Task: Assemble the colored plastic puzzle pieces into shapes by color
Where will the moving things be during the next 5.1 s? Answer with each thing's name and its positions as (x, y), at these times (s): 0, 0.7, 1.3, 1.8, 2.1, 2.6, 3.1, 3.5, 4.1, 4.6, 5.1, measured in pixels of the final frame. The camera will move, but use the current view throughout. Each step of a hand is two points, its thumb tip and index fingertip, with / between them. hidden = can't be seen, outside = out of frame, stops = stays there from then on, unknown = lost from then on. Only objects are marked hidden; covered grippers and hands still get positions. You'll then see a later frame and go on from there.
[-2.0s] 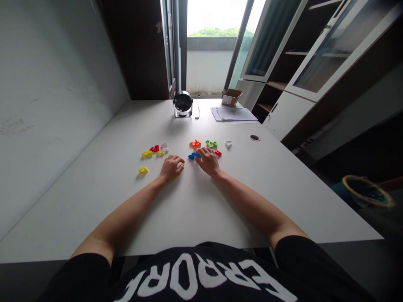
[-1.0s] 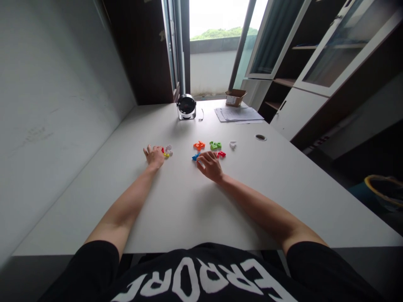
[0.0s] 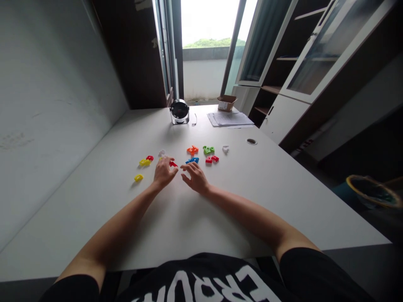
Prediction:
red plastic puzzle piece: (173, 164) (182, 174) (183, 174) (185, 173) (184, 172) (183, 174) (184, 175) (183, 174) stops
left hand: (175, 167)/(175, 161) (183, 175)/(181, 176) (183, 176)/(185, 173) (184, 176)/(184, 175) (181, 175)/(181, 178) (180, 174)/(179, 182) (184, 177)/(184, 175) (183, 173)/(183, 178) (183, 176)/(184, 174) (183, 174)/(182, 178) (182, 174)/(183, 172)
right hand: (182, 174)/(179, 170) (181, 176)/(181, 178) (185, 170)/(187, 176) (187, 168)/(189, 177) (187, 172)/(186, 173) (186, 173)/(187, 175) (188, 171)/(188, 175) (184, 174)/(188, 176) (186, 171)/(189, 178) (185, 174)/(187, 174) (186, 171)/(188, 179)

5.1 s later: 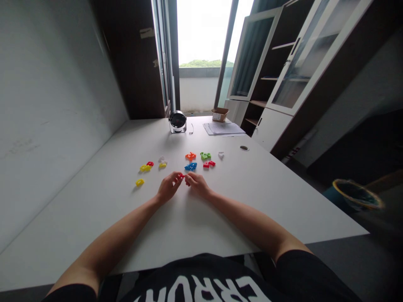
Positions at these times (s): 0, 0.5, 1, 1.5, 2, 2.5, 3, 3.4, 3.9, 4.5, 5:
red plastic puzzle piece: (181, 176) (182, 176) (212, 162) stops
red plastic puzzle piece: (150, 164) (150, 164) (150, 164) (150, 164) (157, 161) (158, 160) (160, 163) (157, 160) (182, 174) stops
left hand: (182, 178)/(182, 177) (182, 178)/(182, 177) (156, 168)/(155, 166) (154, 171)/(153, 164) (158, 171)/(158, 166) (158, 169)/(159, 164) (160, 165)/(163, 163) (157, 163)/(157, 163) (180, 179)/(180, 177) (181, 175)/(179, 176) (181, 176)/(181, 174)
right hand: (185, 175)/(187, 183) (185, 177)/(185, 178) (211, 162)/(212, 161) (200, 165)/(199, 164) (184, 180)/(183, 181) (185, 183)/(183, 184) (184, 184)/(182, 185) (185, 184)/(182, 186) (183, 181)/(179, 174) (183, 179)/(183, 178) (183, 176)/(184, 177)

